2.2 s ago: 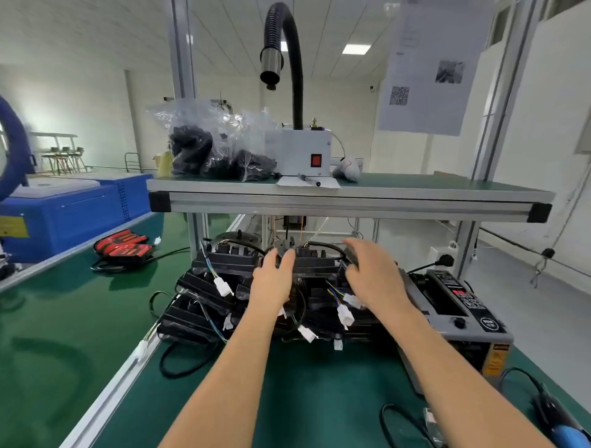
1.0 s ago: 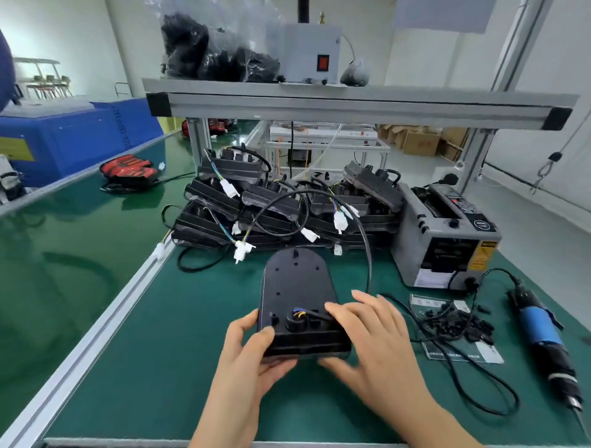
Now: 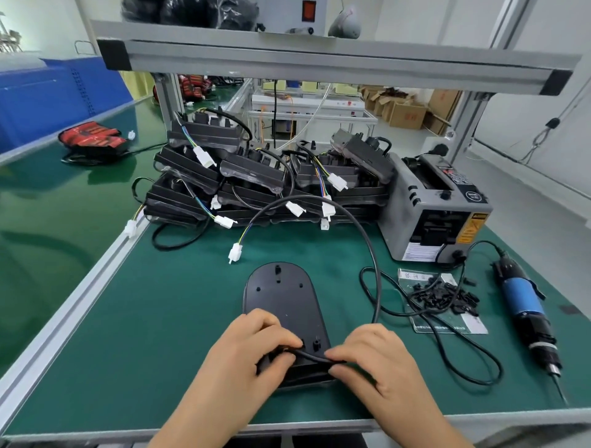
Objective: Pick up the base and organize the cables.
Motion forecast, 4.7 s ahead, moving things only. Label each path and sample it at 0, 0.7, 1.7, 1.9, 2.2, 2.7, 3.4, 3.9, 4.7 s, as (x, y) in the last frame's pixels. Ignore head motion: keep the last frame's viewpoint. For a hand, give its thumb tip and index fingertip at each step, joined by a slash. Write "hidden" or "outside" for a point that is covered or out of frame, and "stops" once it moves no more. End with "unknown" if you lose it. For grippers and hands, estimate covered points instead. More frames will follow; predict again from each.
small black cable clamp: hidden hidden (466, 308) (464, 303) (328, 353) (311, 351) (309, 353) (304, 349) (301, 346)
left hand: (296, 356)/(304, 340) (305, 357)/(306, 353) (303, 357)/(307, 344) (303, 358)/(307, 346) (303, 359)/(305, 342) (304, 358)/(300, 356) (304, 353)/(300, 358) (297, 351)/(296, 347) (296, 343)/(301, 342)
right hand: (332, 360)/(327, 352) (369, 335)/(364, 330) (482, 307)/(473, 308) (466, 300)/(463, 301) (328, 365)/(324, 351) (308, 363)/(308, 342) (309, 365)/(314, 367) (300, 356)/(307, 356) (310, 345)/(309, 342)

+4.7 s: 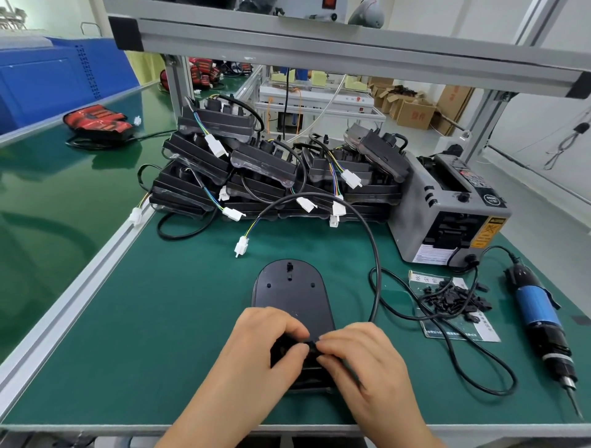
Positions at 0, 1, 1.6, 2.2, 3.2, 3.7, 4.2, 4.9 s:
left hand: (306, 344)/(313, 343) (307, 356)/(313, 350) (308, 365)/(310, 359) (309, 363)/(310, 358) (311, 365)/(312, 361) (308, 361)/(309, 359) stops
right hand: (321, 346)/(319, 343) (320, 359)/(320, 357) (376, 323)/(372, 325) (432, 290)/(432, 294) (428, 293)/(427, 303) (429, 294)/(431, 305) (431, 286)/(430, 293) (425, 300)/(423, 298)

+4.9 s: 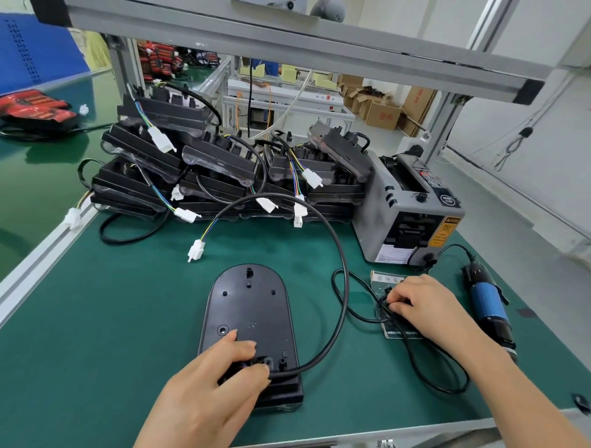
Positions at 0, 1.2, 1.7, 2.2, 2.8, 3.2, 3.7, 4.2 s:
left hand: (257, 379)/(264, 378) (266, 410)/(266, 322) (263, 389)/(272, 370) (270, 374)/(271, 336) (266, 374)/(256, 354) (260, 369)/(248, 354) stops
right hand: (387, 300)/(384, 298) (265, 358)/(266, 367) (264, 360)/(270, 366) (258, 358)/(257, 354) (256, 358)/(263, 360) (260, 359)/(263, 363) (266, 360)/(265, 364) (257, 362)/(259, 361)

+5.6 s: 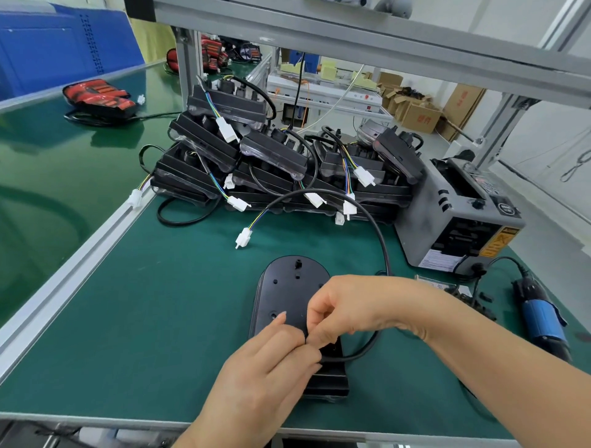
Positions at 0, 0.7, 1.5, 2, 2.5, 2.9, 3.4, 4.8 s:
right hand: (300, 344)/(310, 339) (302, 346)/(310, 343) (305, 343)/(311, 343) (298, 330)/(313, 342) unknown

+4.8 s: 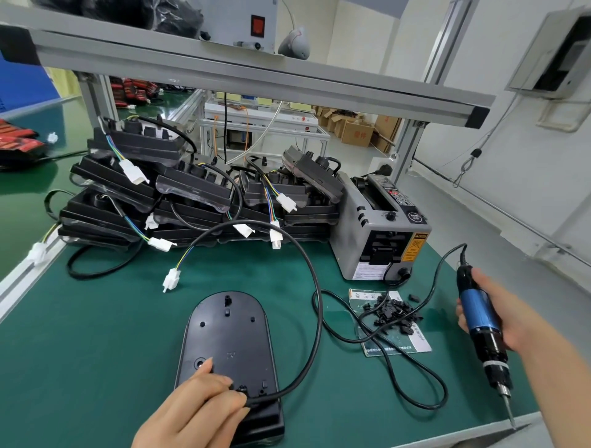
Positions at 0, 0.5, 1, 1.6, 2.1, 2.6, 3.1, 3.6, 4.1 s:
blue and black electric screwdriver: hidden (487, 317) (468, 316) (370, 245) (376, 278) (382, 310) (312, 266) (306, 261) (291, 262)

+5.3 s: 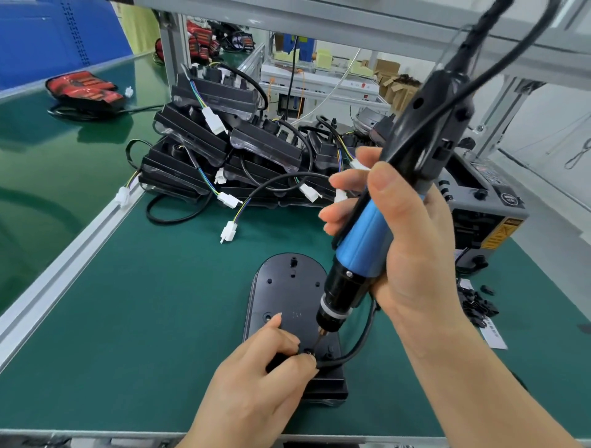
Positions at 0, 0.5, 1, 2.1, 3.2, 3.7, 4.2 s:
blue and black electric screwdriver: (380, 220) outside (536, 315) (522, 308) hidden hidden (549, 308)
right hand: (359, 171)/(352, 161) outside/(579, 220) (501, 272)/(525, 300) (499, 285)/(525, 280) (477, 230)/(478, 235) (470, 228)/(475, 235) (453, 236)/(458, 246)

